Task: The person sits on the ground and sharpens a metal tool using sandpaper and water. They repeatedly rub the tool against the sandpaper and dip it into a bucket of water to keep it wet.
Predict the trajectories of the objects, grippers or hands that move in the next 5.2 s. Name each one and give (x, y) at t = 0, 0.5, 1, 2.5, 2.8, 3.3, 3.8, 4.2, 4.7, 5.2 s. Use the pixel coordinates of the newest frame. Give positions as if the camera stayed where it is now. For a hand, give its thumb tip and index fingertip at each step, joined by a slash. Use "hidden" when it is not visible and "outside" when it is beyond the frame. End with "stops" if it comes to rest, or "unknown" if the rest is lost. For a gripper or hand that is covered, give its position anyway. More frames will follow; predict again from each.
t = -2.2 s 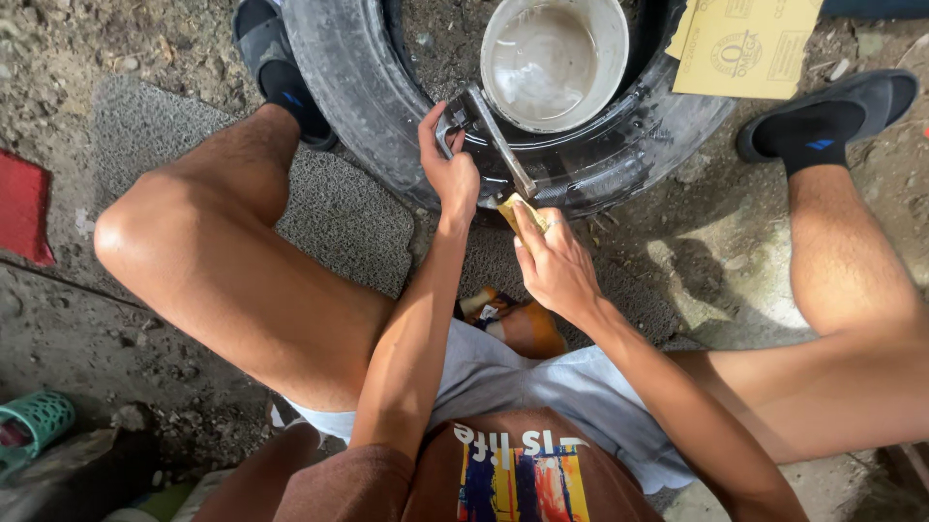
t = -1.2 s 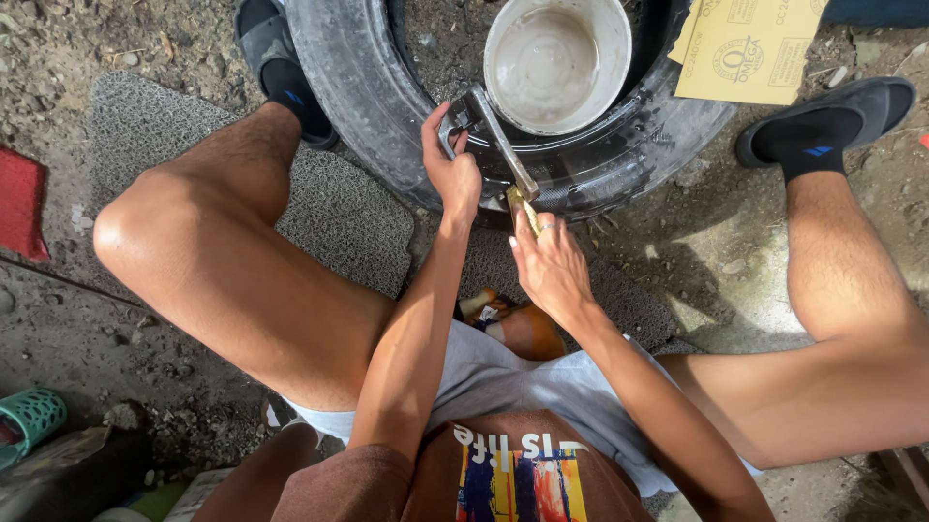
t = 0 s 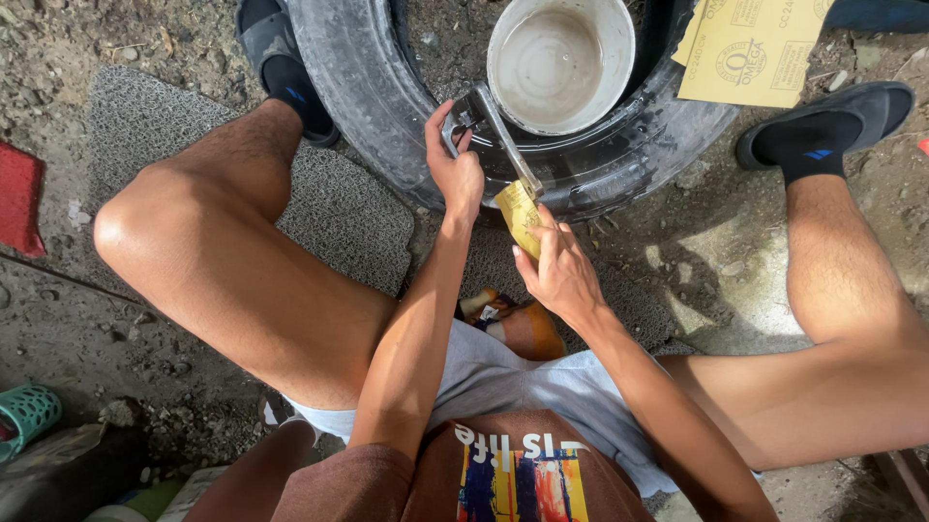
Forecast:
small folded sandpaper piece: (520, 215) (519, 208) (512, 189) (520, 205) (517, 204) (524, 211) (517, 205) (524, 217) (519, 207) (514, 207)
right hand: (517, 251)/(536, 227) (532, 244)/(530, 218) (520, 238)/(520, 189) (528, 231)/(515, 190) (528, 233)/(511, 186) (531, 247)/(509, 192) (534, 248)/(513, 186) (538, 254)/(514, 192) (537, 252)/(516, 194) (513, 228)/(500, 192)

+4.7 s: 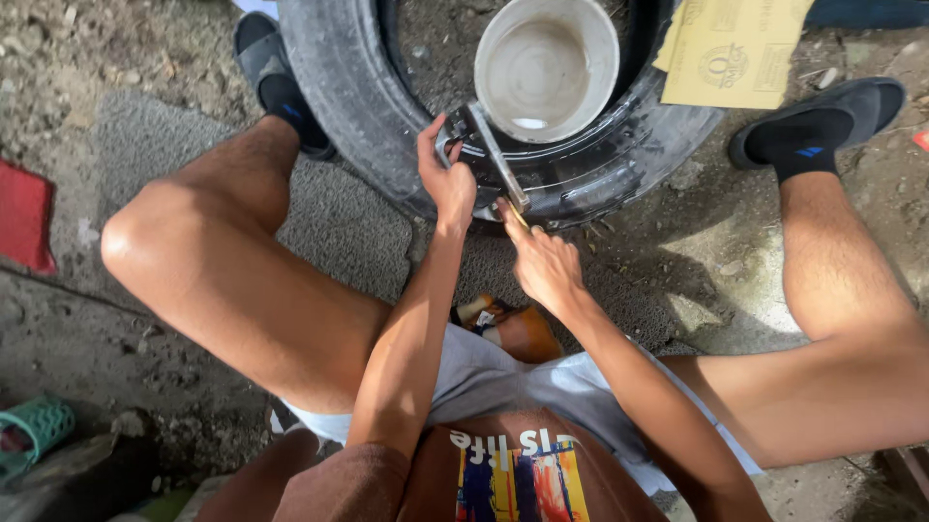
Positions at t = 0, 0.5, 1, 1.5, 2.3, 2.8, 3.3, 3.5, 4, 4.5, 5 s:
small folded sandpaper piece: (514, 213) (509, 213) (517, 223) (518, 214) (521, 216) (516, 213) (525, 223) (515, 208) (522, 215) (518, 211) (537, 232)
left hand: (461, 164)/(443, 108) (456, 164)/(442, 107) (456, 169)/(444, 110) (464, 166)/(450, 110) (468, 151)/(451, 108) (467, 165)/(455, 109) (470, 159)/(455, 110) (475, 149)/(458, 111) stops
right hand: (533, 257)/(511, 200) (509, 234)/(495, 198) (531, 259)/(503, 202) (529, 236)/(518, 200) (537, 242)/(508, 204) (512, 239)/(516, 202) (521, 246)/(514, 203) (522, 233)/(514, 194) (527, 239)/(513, 207) (538, 248)/(516, 199) (542, 262)/(532, 229)

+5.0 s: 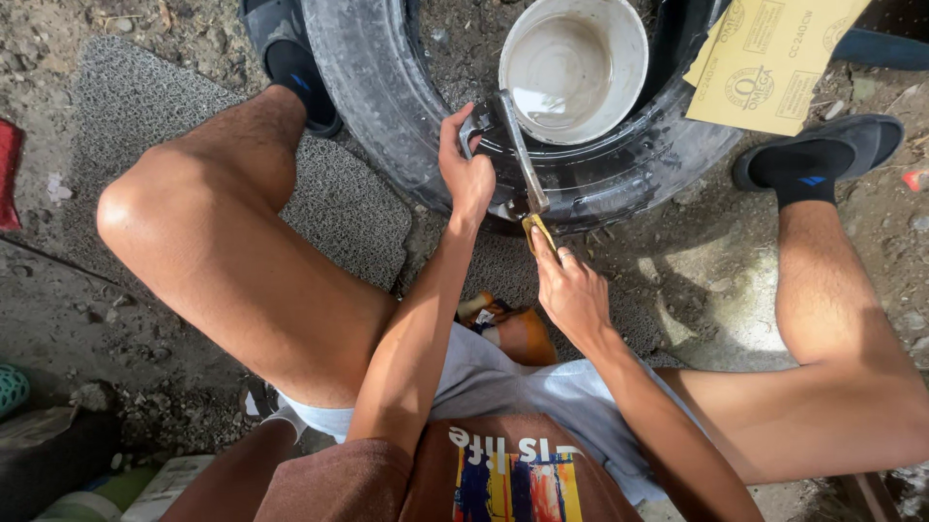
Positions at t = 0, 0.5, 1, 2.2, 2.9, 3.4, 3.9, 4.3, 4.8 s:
small folded sandpaper piece: (540, 233) (524, 218) (519, 214) (523, 216) (520, 208) (528, 220) (518, 204) stops
right hand: (542, 264)/(535, 230) (532, 248)/(525, 205) (536, 256)/(520, 211) (542, 259)/(519, 204) (540, 248)/(524, 198) (541, 260)/(527, 209) (534, 246)/(521, 193) (543, 259)/(528, 208) (539, 259)/(526, 207)

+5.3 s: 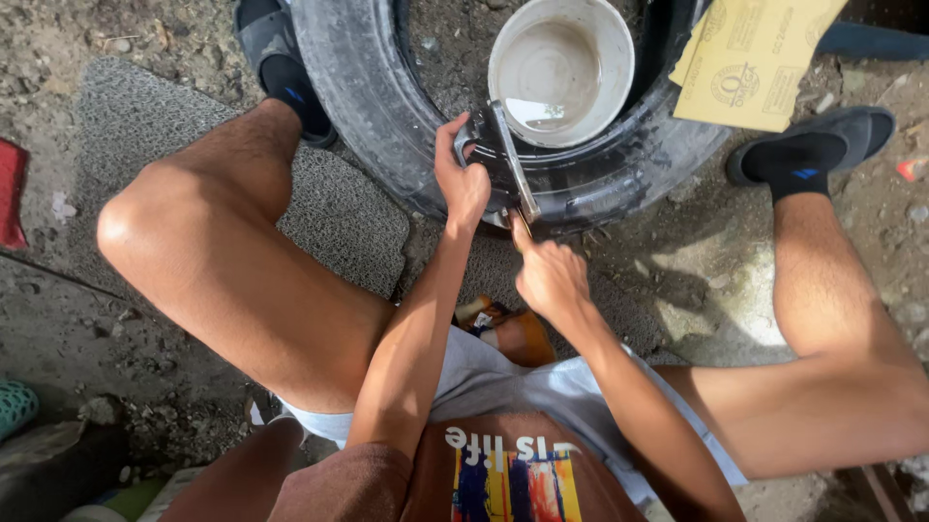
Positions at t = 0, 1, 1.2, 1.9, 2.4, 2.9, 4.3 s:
right hand: (540, 271)/(523, 213) (539, 262)/(523, 203) (535, 251)/(521, 204) (538, 258)/(519, 205) (537, 265)/(521, 208) (541, 275)/(525, 214) (537, 264)/(517, 206)

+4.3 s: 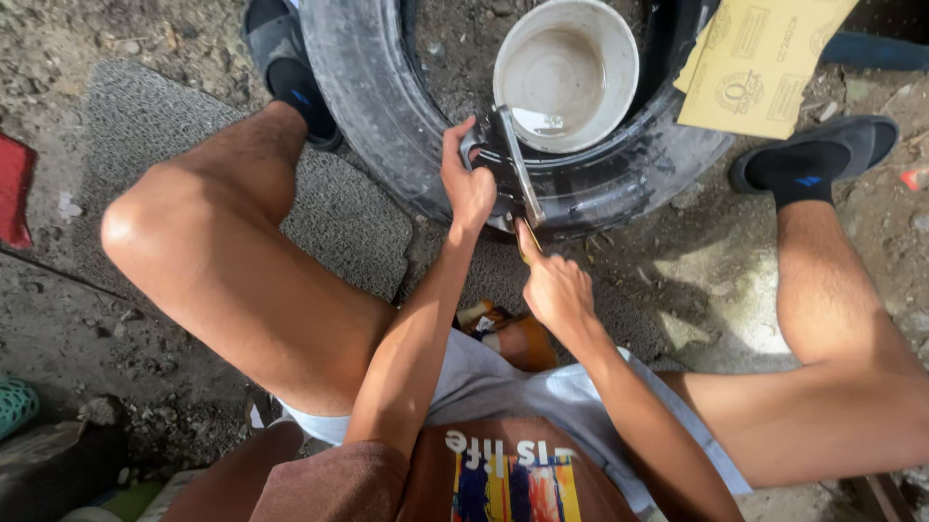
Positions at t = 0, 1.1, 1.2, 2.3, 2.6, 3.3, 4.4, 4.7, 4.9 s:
metal bracket tool: (505, 164) (497, 159) (498, 151) (497, 156) (499, 160) (480, 95) (491, 53) (487, 62) (483, 60)
small folded sandpaper piece: (528, 236) (516, 220) (509, 201) (510, 201) (510, 206) (561, 88) (598, 32) (541, 94) (548, 113)
left hand: (480, 171)/(475, 117) (471, 155)/(469, 109) (473, 151)/(470, 105) (474, 156)/(471, 108) (472, 164)/(472, 114) (454, 102)/(446, 33) (469, 64)/outside (467, 82)/outside (459, 85)/(450, 2)
right hand: (539, 269)/(520, 210) (523, 255)/(512, 202) (520, 241)/(514, 191) (521, 238)/(515, 199) (518, 236)/(512, 203) (552, 94)/(558, 93) (591, 41)/(573, 53) (530, 95)/(540, 108) (533, 76)/(511, 90)

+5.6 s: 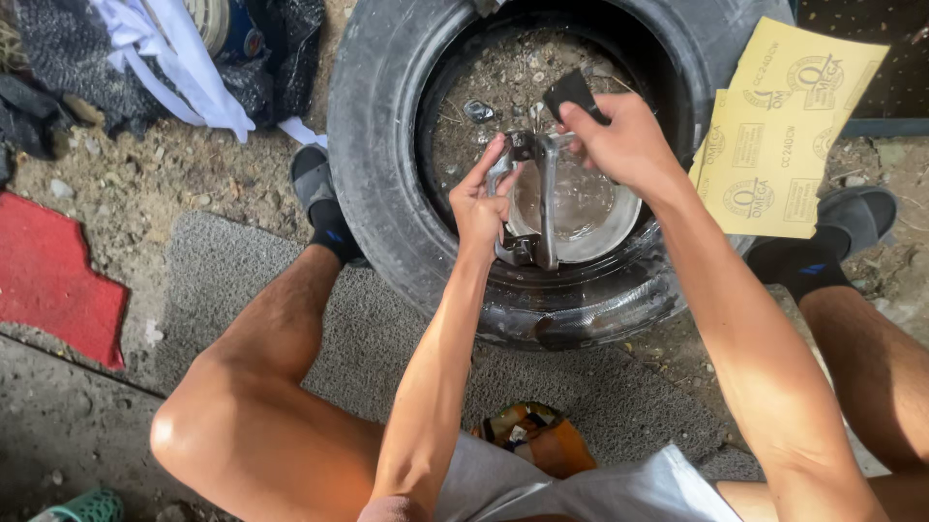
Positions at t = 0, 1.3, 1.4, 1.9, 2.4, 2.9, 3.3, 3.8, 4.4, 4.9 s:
metal bracket tool: (527, 199) (540, 290) (539, 291) (511, 310) (538, 301) (536, 304) (536, 304) (529, 306) stops
small folded sandpaper piece: (572, 99) (598, 274) (602, 272) (614, 227) (605, 237) (596, 249) (571, 317) (549, 319) (540, 322) (549, 322)
left hand: (504, 207)/(501, 139) (536, 282)/(534, 257) (535, 285)/(522, 271) (515, 294)/(514, 285) (540, 318)/(523, 259) (495, 318)/(541, 270) (504, 317)/(540, 262) (501, 320)/(529, 270) stops
right hand: (565, 110)/(564, 130) (582, 303)/(579, 288) (585, 302)/(584, 287) (604, 231)/(602, 217) (572, 194)/(573, 185) (600, 273)/(594, 248) (573, 347)/(558, 323) (571, 338)/(545, 316) (564, 340)/(542, 319) (577, 343)/(545, 313)

